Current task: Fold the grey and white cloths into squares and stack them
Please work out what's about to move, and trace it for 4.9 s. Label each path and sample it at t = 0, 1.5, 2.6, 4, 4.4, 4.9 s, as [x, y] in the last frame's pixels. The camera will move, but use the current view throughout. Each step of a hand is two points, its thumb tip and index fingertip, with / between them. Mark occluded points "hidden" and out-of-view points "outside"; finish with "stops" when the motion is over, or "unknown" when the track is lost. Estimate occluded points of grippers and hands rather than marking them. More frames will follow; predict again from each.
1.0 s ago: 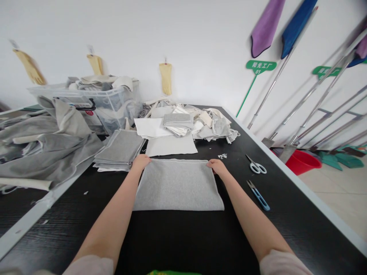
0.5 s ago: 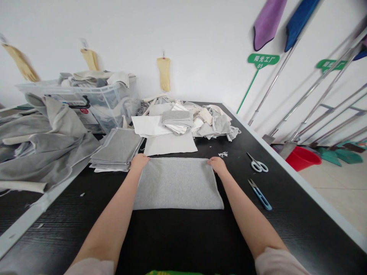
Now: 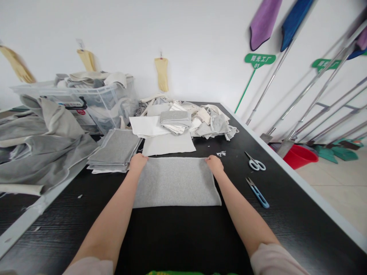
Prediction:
grey cloth: [177, 182] [176, 181] [176, 181] [175, 194] [173, 191] [175, 200]
left hand: [147, 158]/[145, 159] [145, 158]/[144, 153] [144, 158]/[145, 157] [147, 215]/[144, 207] [137, 227]/[151, 218] [144, 247]/[154, 244]
right hand: [207, 160]/[207, 161] [205, 158]/[208, 147] [206, 157]/[204, 155] [175, 138]/[172, 131] [181, 263]/[170, 227] [206, 236]/[190, 228]

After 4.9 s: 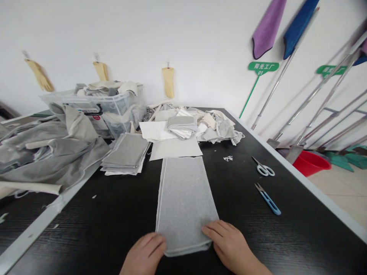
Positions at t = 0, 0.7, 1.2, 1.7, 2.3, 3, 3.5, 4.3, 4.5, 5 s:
grey cloth: [185, 202] [181, 209] [179, 195] [178, 188] stops
left hand: [158, 248]/[166, 245] [147, 231]/[153, 226] [156, 181]/[154, 175] [161, 169]/[160, 166] [159, 170]/[158, 168] [161, 170]/[160, 171] [158, 169]/[156, 172] [180, 181]/[179, 170] [178, 181]/[176, 170] [164, 174]/[159, 162]
right hand: [217, 240]/[201, 231] [224, 229]/[215, 221] [205, 179]/[203, 173] [196, 166]/[195, 164] [198, 170]/[197, 166] [197, 169]/[197, 170] [199, 169]/[199, 170] [185, 183]/[186, 170] [189, 186]/[190, 173] [197, 194]/[200, 172]

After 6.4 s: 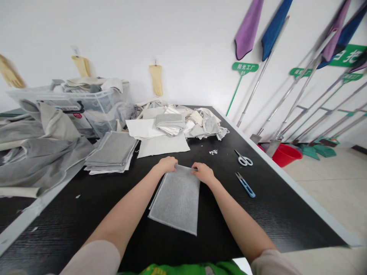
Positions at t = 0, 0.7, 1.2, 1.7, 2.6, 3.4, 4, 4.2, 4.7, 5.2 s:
grey cloth: [178, 199] [174, 179] [173, 180] [174, 179] [174, 179] [174, 178] [192, 179] [187, 178] [178, 180] [179, 181]
left hand: [175, 171]/[178, 166] [152, 198]/[158, 192] [164, 166]/[164, 164] [168, 165]/[165, 168] [145, 172]/[146, 174] [152, 166]/[152, 166] [149, 169]/[150, 169] [149, 169]/[151, 169] [151, 170]/[153, 171] [159, 163]/[159, 165]
right hand: [193, 172]/[192, 170] [188, 199]/[186, 195] [185, 208]/[181, 195] [190, 198]/[189, 199] [164, 188]/[160, 181] [168, 185]/[164, 183] [230, 174]/[229, 170] [210, 169]/[209, 162] [170, 199]/[167, 188] [165, 209]/[163, 191]

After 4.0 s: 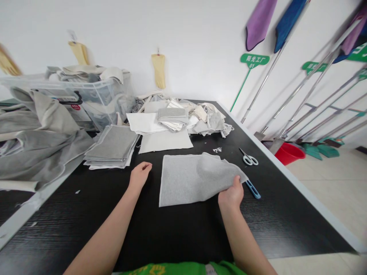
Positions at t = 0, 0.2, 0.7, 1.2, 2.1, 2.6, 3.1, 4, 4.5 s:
grey cloth: [196, 178] [191, 178] [181, 179] stops
left hand: [150, 166]/[152, 166] [151, 167]/[153, 166] [153, 167]/[155, 168] [162, 160]/[161, 162] [165, 162]/[165, 164] [164, 161]/[164, 162] [167, 157]/[166, 158] stops
right hand: [238, 175]/[236, 170] [217, 170]/[216, 161] [173, 198]/[169, 187] [168, 209]/[166, 190] [167, 157]/[170, 159] [172, 156]/[172, 158] [172, 154]/[171, 155] [159, 187]/[160, 172] [169, 204]/[163, 200]

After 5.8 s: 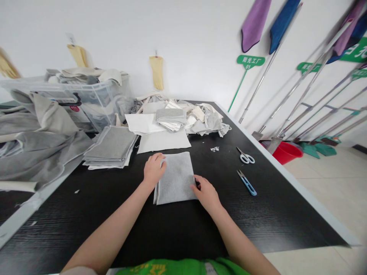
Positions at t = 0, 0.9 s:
grey cloth: [175, 179] [169, 174]
left hand: [165, 163]/[166, 158] [170, 189]/[180, 181]

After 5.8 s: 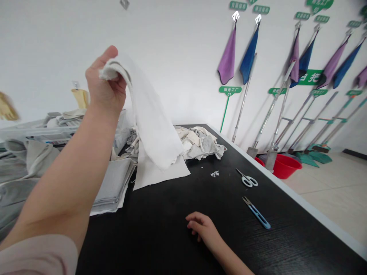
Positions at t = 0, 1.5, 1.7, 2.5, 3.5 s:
white cloth: [148, 115] [180, 208] [177, 204] [186, 199] [173, 140]
left hand: [118, 57]/[117, 56] [210, 223]/[201, 164] [192, 203]/[197, 173] [163, 179]/[171, 173] [79, 134]/[82, 122]
right hand: [191, 223]/[186, 220] [218, 201]/[195, 168] [208, 196]/[196, 169] [210, 178]/[208, 161] [243, 128]/[236, 123]

